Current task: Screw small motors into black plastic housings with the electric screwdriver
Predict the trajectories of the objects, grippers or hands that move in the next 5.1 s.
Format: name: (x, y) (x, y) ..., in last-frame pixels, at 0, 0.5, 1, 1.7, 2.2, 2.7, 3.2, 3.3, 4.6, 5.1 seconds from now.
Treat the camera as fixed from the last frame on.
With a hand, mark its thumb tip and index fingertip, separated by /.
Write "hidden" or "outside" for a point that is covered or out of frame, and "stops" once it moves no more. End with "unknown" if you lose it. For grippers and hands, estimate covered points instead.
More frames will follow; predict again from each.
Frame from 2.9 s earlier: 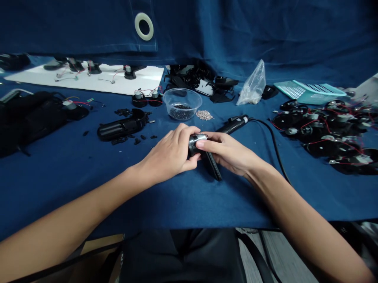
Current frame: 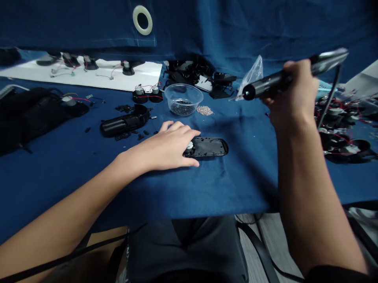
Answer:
long black plastic housing with motor: (204, 148) (208, 147) stops
black corded electric screwdriver: (289, 76) (280, 73) (267, 69) (254, 74) (250, 76) (242, 76) (248, 72) (248, 71) (298, 61) (243, 116)

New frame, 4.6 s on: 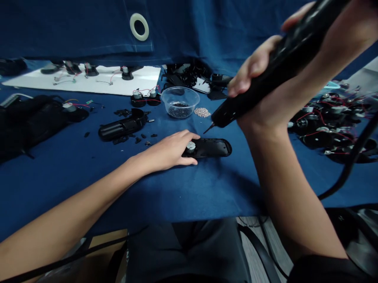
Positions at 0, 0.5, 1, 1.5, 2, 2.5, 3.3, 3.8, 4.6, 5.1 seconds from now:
long black plastic housing with motor: (206, 148) (205, 147) (208, 129) (203, 123) (192, 120) (194, 119) (208, 113) (214, 111) (206, 137) (205, 139)
black corded electric screwdriver: (281, 63) (241, 117) (238, 117) (232, 117) stops
left hand: (198, 162)/(200, 140) (194, 159)/(202, 137) (196, 136)/(198, 128) (196, 127)/(189, 116) (184, 125)/(174, 111) (185, 122)/(176, 108) (191, 128)/(189, 108) (193, 122)/(189, 109) (200, 140)/(191, 113) (199, 140)/(193, 114)

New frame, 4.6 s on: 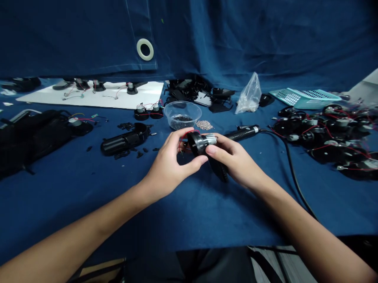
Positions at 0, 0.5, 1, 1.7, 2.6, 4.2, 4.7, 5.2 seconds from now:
long black plastic housing with motor: (210, 155) (209, 157) (209, 158) (209, 158) (210, 159) (204, 161) (206, 157) (207, 161)
black corded electric screwdriver: (238, 135) (238, 135) (238, 135) (238, 135) (238, 135) (238, 135) (280, 102) outside
left hand: (204, 158)/(194, 130) (202, 158)/(196, 131) (201, 157)/(196, 131) (201, 157)/(196, 132) (203, 158)/(198, 136) (195, 171)/(196, 149) (201, 176)/(196, 150) (198, 176)/(200, 153)
right hand: (205, 147)/(198, 142) (205, 150)/(202, 146) (204, 149)/(198, 150) (205, 149)/(198, 148) (204, 151)/(201, 150) (232, 125)/(238, 123) unknown

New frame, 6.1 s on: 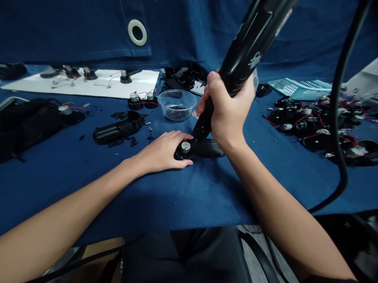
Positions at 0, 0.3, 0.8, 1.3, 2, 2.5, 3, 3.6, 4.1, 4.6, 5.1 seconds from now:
long black plastic housing with motor: (200, 149) (200, 149) (199, 149) (199, 150) (198, 150) (200, 149) (203, 140) (195, 122) (196, 124) (126, 66) (142, 74)
black corded electric screwdriver: (239, 63) (238, 61) (238, 59) (217, 54) (215, 52) (234, 34) (244, 116) (226, 126) stops
left hand: (192, 162)/(192, 141) (192, 163)/(192, 142) (192, 164)/(191, 142) (193, 163)/(188, 144) (193, 164)/(188, 145) (193, 164)/(192, 141) (188, 152)/(194, 126) (187, 135)/(184, 116) (185, 134)/(184, 117) (133, 77)/(114, 61) (154, 82)/(139, 74)
right hand: (208, 75)/(218, 78) (206, 69)/(206, 73) (207, 73)/(200, 72) (183, 78)/(193, 64) (188, 74)/(187, 79) (190, 47)/(202, 55) (238, 106)/(239, 111) (204, 127)/(200, 126) (205, 127)/(197, 123) (217, 106)/(214, 100) (216, 116)/(210, 106)

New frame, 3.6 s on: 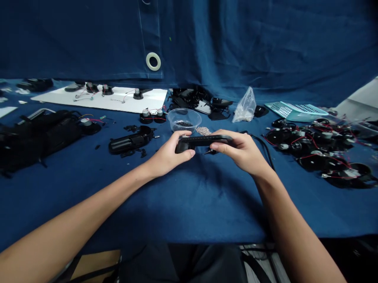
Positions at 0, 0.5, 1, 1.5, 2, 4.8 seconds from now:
long black plastic housing with motor: (203, 141) (203, 143) (147, 94) (153, 94) (155, 94) (157, 90)
left hand: (195, 151)/(192, 134) (193, 151)/(192, 135) (154, 103)/(138, 88) (163, 100)/(151, 92) (163, 92)/(157, 88) (162, 154)/(163, 155)
right hand: (211, 147)/(207, 145) (211, 147)/(204, 142) (221, 128)/(218, 122) (219, 136)/(214, 127) (219, 136)/(215, 126) unknown

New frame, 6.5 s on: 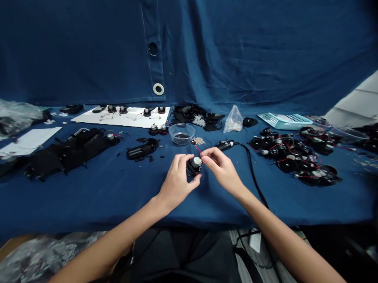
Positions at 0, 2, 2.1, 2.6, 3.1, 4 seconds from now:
small round motor with red wires: (194, 165) (188, 171) (188, 171) (188, 171) (187, 172) (190, 168)
angular black plastic housing: hidden (211, 107) (199, 116) (139, 153) (168, 166) (178, 170)
left hand: (196, 174)/(195, 156) (169, 153)/(172, 150) (167, 148)/(165, 139) (150, 157)/(152, 142) (170, 174)/(176, 163) (178, 178)/(180, 171)
right hand: (202, 158)/(202, 155) (215, 106)/(215, 105) (206, 115)/(207, 114) (184, 160)/(178, 151) (190, 169)/(192, 164) (187, 170)/(188, 165)

